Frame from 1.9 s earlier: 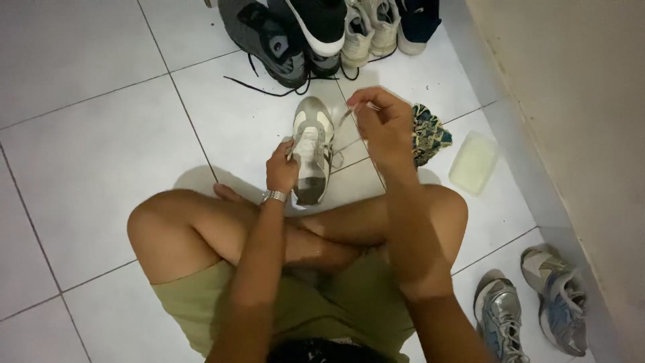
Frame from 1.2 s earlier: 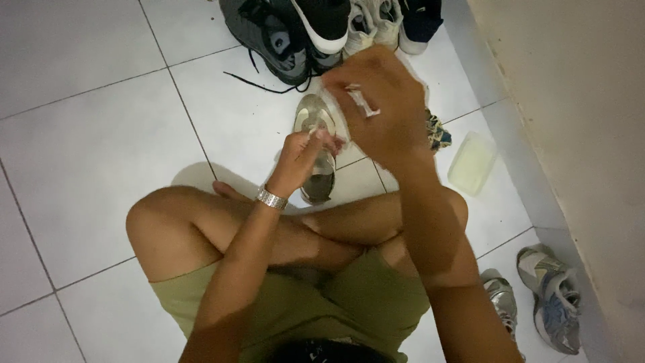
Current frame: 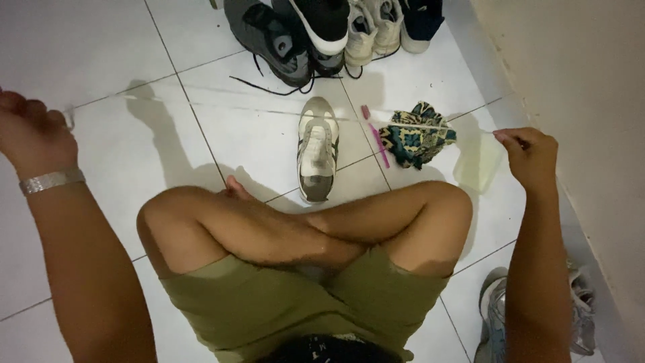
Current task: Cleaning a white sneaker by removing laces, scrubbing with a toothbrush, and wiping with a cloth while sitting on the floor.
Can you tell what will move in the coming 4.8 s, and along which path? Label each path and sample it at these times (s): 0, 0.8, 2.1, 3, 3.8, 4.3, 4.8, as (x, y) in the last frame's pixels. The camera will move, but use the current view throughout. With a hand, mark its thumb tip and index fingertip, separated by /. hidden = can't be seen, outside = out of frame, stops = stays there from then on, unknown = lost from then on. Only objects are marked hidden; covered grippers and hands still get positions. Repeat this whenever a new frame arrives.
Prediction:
white shoelace: (302, 114) (339, 130) (309, 142) (311, 145) (310, 154) (304, 150) (302, 150)
left hand: outside/(10, 105) (310, 145)/(312, 141) (300, 140)/(302, 139) (304, 135)/(302, 138) (307, 142)/(300, 136) (299, 139)/(299, 138) (300, 143)/(298, 141)
right hand: (499, 135)/(501, 132) (382, 106)/(393, 92) (311, 132)/(309, 135) (317, 134)/(317, 132) (312, 145)/(310, 145) (309, 143)/(309, 144) (308, 142)/(306, 142)

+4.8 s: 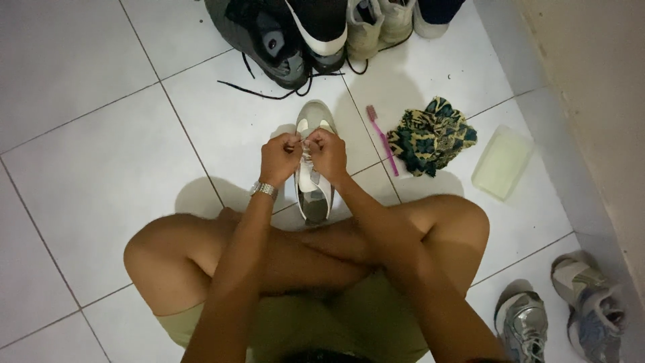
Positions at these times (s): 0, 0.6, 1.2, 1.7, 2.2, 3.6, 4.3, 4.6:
white shoelace: (304, 149) (304, 156) (286, 146) (295, 153) (298, 150) (301, 154) (315, 151) (304, 149)
left hand: (299, 145)/(298, 141) (296, 136)/(295, 137) (226, 120)/(235, 116) (224, 134)/(217, 123) (279, 144)/(279, 145) (246, 145)/(249, 143) (302, 149)/(309, 148) (291, 138)/(288, 149)
right hand: (309, 142)/(307, 143) (307, 142)/(305, 142) (307, 152)/(312, 140) (324, 134)/(323, 116) (314, 168)/(316, 164) (356, 137)/(363, 142) (312, 154)/(323, 141) (315, 147)/(326, 142)

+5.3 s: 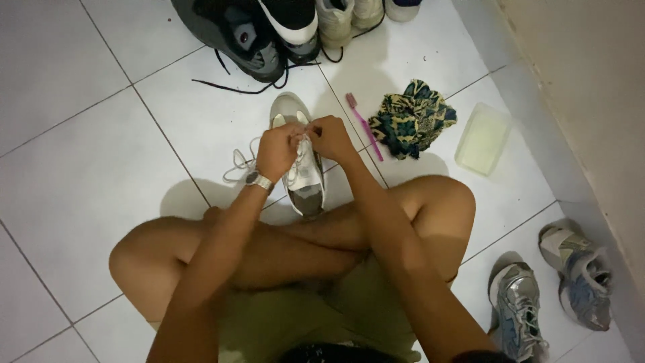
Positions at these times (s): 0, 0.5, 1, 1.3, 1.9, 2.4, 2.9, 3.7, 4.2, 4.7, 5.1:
white shoelace: (299, 143) (252, 157) (247, 159) (247, 158) (245, 159) (245, 159) (248, 159) (248, 158) (244, 162) (289, 138) (319, 125)
left hand: (300, 135)/(302, 134) (296, 137)/(296, 135) (301, 135)/(296, 140) (298, 136)/(295, 139) (296, 139)/(297, 140) (299, 138)/(298, 138) (297, 141)/(296, 139) (299, 137)/(291, 135) (294, 138)/(268, 118) (295, 179)/(263, 155) (290, 186)/(276, 164)
right hand: (311, 131)/(308, 130) (309, 129)/(306, 128) (307, 133)/(305, 138) (307, 135)/(307, 138) (307, 134)/(304, 132) (305, 134)/(304, 132) (302, 137)/(301, 132) (304, 130)/(304, 128) (305, 123)/(306, 120) (374, 81)/(368, 82) (507, 98)/(524, 81)

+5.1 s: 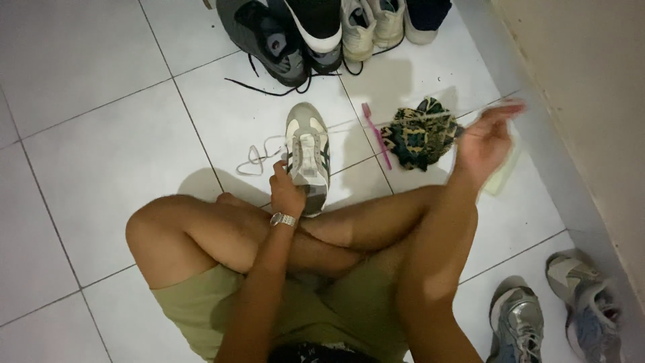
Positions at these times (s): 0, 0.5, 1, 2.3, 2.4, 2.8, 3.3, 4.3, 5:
white shoelace: (328, 129) (329, 126) (281, 152) (348, 143) (349, 141) (316, 145) (313, 143) (262, 163) (312, 158)
left hand: (295, 185)/(285, 163) (299, 183)/(287, 163) (322, 154)/(320, 155) (272, 138)/(270, 135) (253, 118)/(253, 125) (282, 91)/(280, 94) (291, 98)/(303, 101) (108, 253)/(65, 277) (254, 125)/(263, 110)
right hand: (506, 115)/(521, 100) (493, 114)/(510, 116) (332, 136)/(332, 135) (581, 171)/(586, 170) (599, 158)/(608, 159) (347, 130)/(343, 122) (331, 119)/(341, 113) (301, 147)/(302, 131) (400, 112)/(393, 74)

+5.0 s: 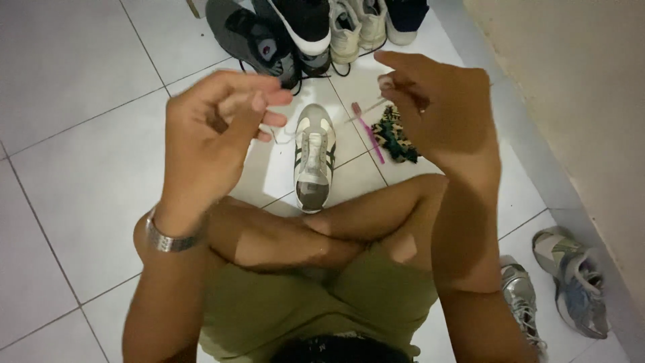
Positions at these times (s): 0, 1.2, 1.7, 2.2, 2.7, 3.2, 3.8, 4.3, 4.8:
white shoelace: (317, 131) (299, 130) (308, 141) (313, 145) (319, 143) (321, 138) (307, 143) (304, 144) (297, 144)
left hand: (264, 101)/(271, 88) (262, 92)/(284, 114) (307, 141)/(292, 136) (307, 153)/(307, 135) (300, 150)/(294, 129) (303, 152)/(293, 154) (304, 148)/(297, 146) (296, 148)/(306, 137) (297, 147)/(293, 146)
right hand: (393, 90)/(386, 54) (357, 135)/(372, 91) (346, 121)/(347, 118) (326, 141)/(328, 141) (334, 140)/(329, 142) (346, 139)/(338, 122) (311, 146)/(311, 137) (309, 147)/(310, 138) (310, 145)/(305, 143)

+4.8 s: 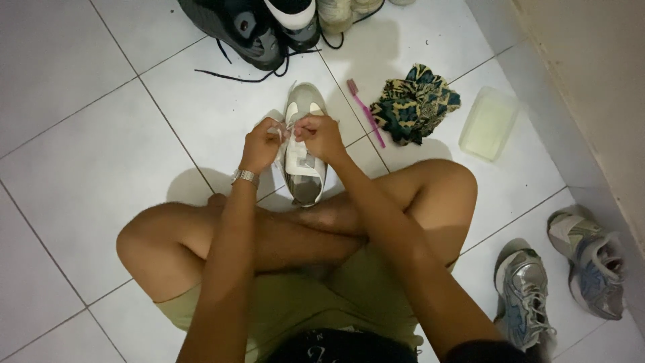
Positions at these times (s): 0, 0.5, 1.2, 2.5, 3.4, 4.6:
white shoelace: (285, 131) (284, 131) (291, 127) (255, 120) (226, 141) (239, 137)
left hand: (286, 134)/(282, 133) (286, 129)/(283, 129) (285, 136)/(287, 125) (211, 122)/(212, 115) (276, 134)/(284, 117) (176, 172)/(178, 171)

